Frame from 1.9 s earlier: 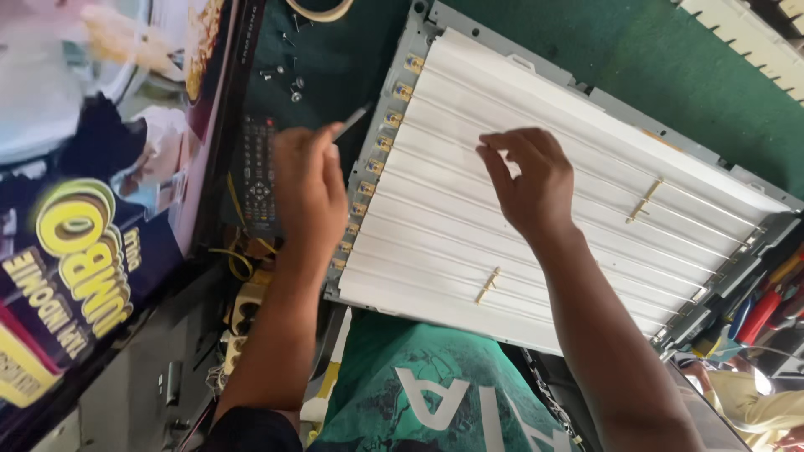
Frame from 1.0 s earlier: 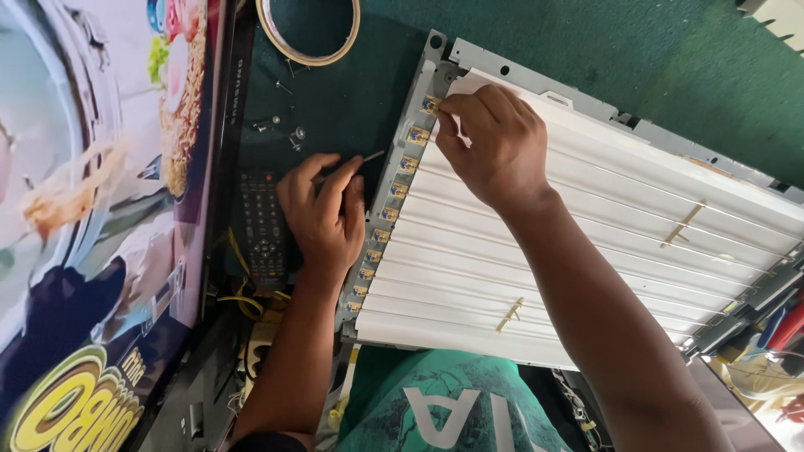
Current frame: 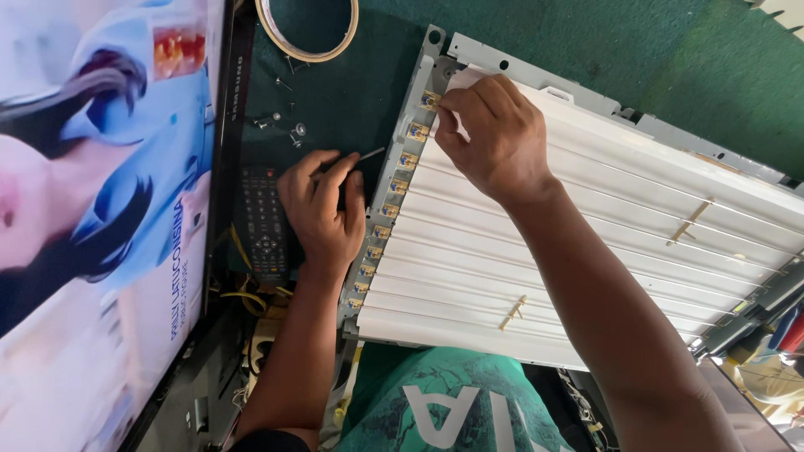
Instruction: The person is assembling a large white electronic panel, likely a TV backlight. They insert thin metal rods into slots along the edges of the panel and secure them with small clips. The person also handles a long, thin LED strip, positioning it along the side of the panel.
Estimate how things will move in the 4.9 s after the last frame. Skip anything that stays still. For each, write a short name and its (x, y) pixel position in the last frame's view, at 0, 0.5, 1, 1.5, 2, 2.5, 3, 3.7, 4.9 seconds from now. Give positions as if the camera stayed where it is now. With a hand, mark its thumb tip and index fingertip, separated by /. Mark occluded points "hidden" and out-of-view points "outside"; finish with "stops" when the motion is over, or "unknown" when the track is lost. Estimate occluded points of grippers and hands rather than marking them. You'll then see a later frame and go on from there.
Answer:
thin white backlight tube: (626, 173) (626, 173) (626, 173) (627, 173) (627, 171) (629, 166) (629, 166) (629, 166) (644, 183)
left hand: (352, 173)/(355, 156) (354, 172)/(357, 156) (354, 171)/(356, 157) (355, 172)/(356, 156) (356, 170)/(358, 156) (370, 178)/(371, 165) (422, 216)/(403, 195) (745, 242)/(767, 245) outside
right hand: (451, 99)/(447, 108) (454, 98)/(452, 111) (449, 93)/(451, 113) (447, 99)/(447, 110) (445, 95)/(451, 104) (454, 104)/(449, 106) (600, 237)/(606, 223) (759, 330)/(771, 328) (800, 267)/outside

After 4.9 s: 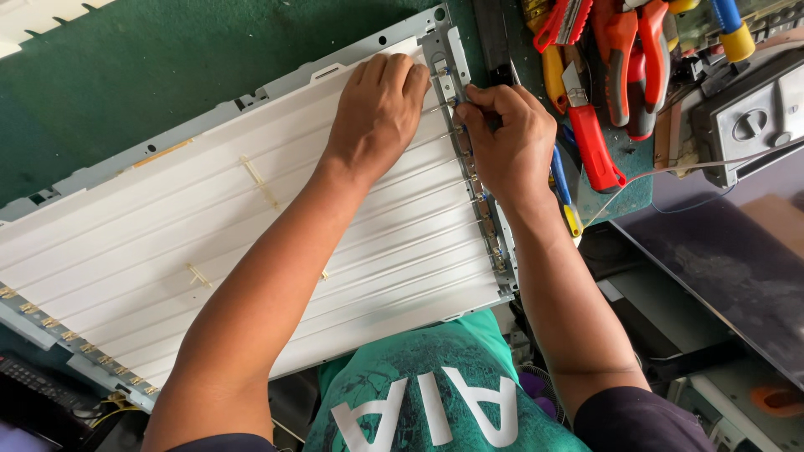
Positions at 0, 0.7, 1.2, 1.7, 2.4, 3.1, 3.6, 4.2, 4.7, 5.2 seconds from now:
thin white backlight tube: (207, 178) (210, 174) (207, 178) (211, 177) (212, 174) (207, 168) (214, 163) (205, 177) stops
left hand: (412, 69)/(416, 80) (424, 70)/(417, 81) (423, 72)/(415, 87) (427, 74)/(417, 86) (434, 76)/(422, 87) (427, 84)/(424, 79) (386, 95)/(393, 94) (255, 182)/(253, 189) (249, 184)/(255, 190) (227, 193)/(214, 193)
right hand: (467, 105)/(470, 96) (470, 107)/(470, 95) (468, 109)/(471, 97) (467, 110)/(471, 103) (467, 112)/(464, 102) (453, 97)/(458, 87) (428, 123)/(432, 111) (382, 120)/(386, 117) (292, 163)/(285, 159) (268, 166)/(269, 173)

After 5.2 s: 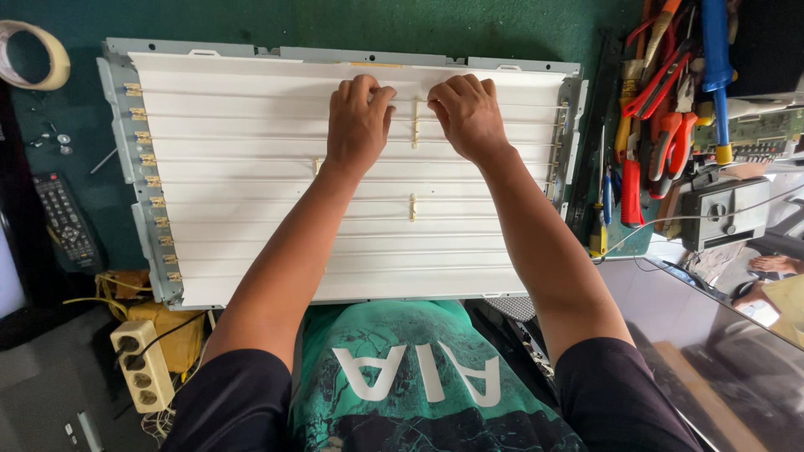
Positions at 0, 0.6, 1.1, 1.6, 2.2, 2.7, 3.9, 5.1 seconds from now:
thin white backlight tube: (352, 99) (359, 101) (371, 106) (348, 70) (413, 175) (450, 209) (441, 222) outside
left hand: (386, 106)/(389, 96) (323, 103)/(344, 106) (329, 104)/(345, 100) (107, 108)/outside outside outside unknown
right hand: (434, 98)/(435, 102) (444, 101)/(445, 100) (466, 108)/(464, 107) (532, 140)/(524, 138) (611, 157)/(616, 155) (628, 166)/(642, 166) (626, 155)/(646, 164) outside

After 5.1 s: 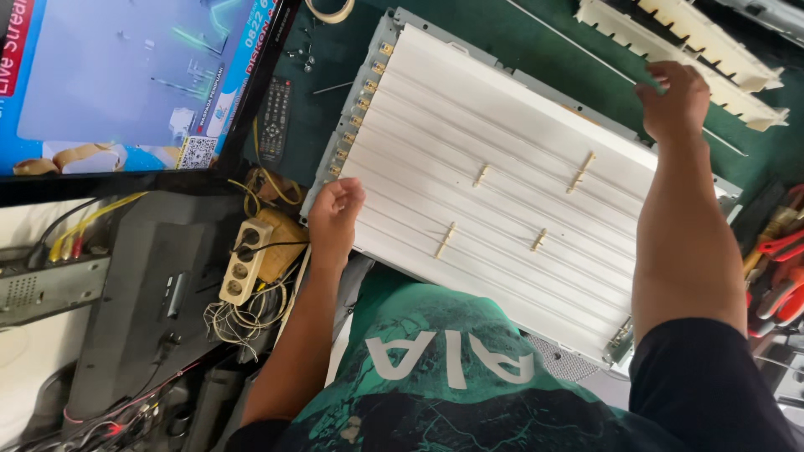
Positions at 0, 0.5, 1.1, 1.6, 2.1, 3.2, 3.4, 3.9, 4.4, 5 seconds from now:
thin white backlight tube: (624, 78) (615, 52) stops
thin white backlight tube: (534, 148) (534, 148) (526, 138) (523, 133) (530, 138) (537, 139) (532, 130) (539, 134) (536, 146) (538, 146)
left hand: (359, 191)/(356, 183) (375, 74)/(372, 61) (376, 71)/(375, 68) (375, 71)/(376, 67) (381, 73)/(380, 60) (381, 73)/(379, 57) (366, 69)/(360, 50) (416, 78)/(411, 75) (413, 79)/(394, 79) (565, 161)/(574, 156)
right hand: (638, 84)/(646, 69) (413, 92)/(416, 82) (401, 73)/(405, 79) (402, 73)/(406, 77) (401, 69)/(403, 76) (399, 70)/(403, 71) (400, 61)/(401, 62) (424, 82)/(422, 65) (617, 181)/(618, 179) (595, 163)/(597, 168)

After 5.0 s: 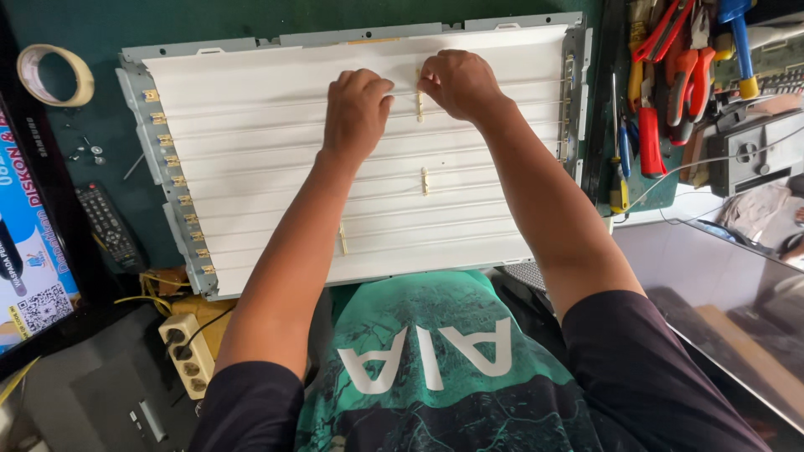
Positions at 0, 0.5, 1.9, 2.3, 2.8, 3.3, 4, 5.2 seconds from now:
thin white backlight tube: (361, 98) (370, 100) outside outside outside stops
left hand: (388, 99)/(390, 90) (397, 94)/(396, 99) outside outside (510, 110)/(511, 107) (534, 96)/(535, 107) (545, 107)/(548, 101) (547, 103)/(544, 107)
right hand: (422, 80)/(430, 84) (431, 93)/(424, 104) (576, 172)/(579, 166) (583, 207)/(584, 203) (583, 115)/(583, 106) (587, 116)/(584, 107) (582, 118)/(579, 104) (577, 124)/(571, 115)

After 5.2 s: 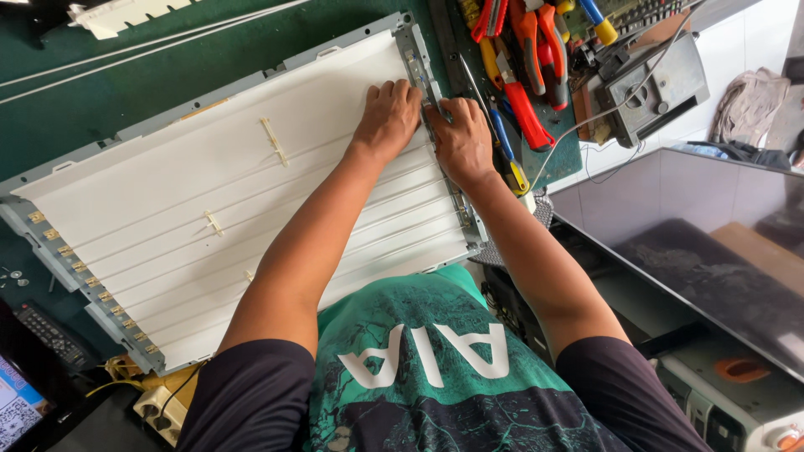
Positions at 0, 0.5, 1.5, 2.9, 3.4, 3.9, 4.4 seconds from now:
thin white backlight tube: (241, 178) (240, 184) (243, 180) (248, 178) (245, 184) (124, 53) (198, 42)
left hand: (413, 100)/(411, 106) (415, 107)/(414, 101) (295, 166)/(292, 161) (262, 176)/(250, 172) (235, 184)/(238, 194) (122, 81)/(124, 68) (106, 106)/(101, 97)
right hand: (440, 117)/(430, 110) (434, 123)/(429, 116) (397, 118)/(392, 115) (388, 115)/(387, 118) (411, 108)/(409, 110) (347, 10)/(337, 13) (335, 9)/outside

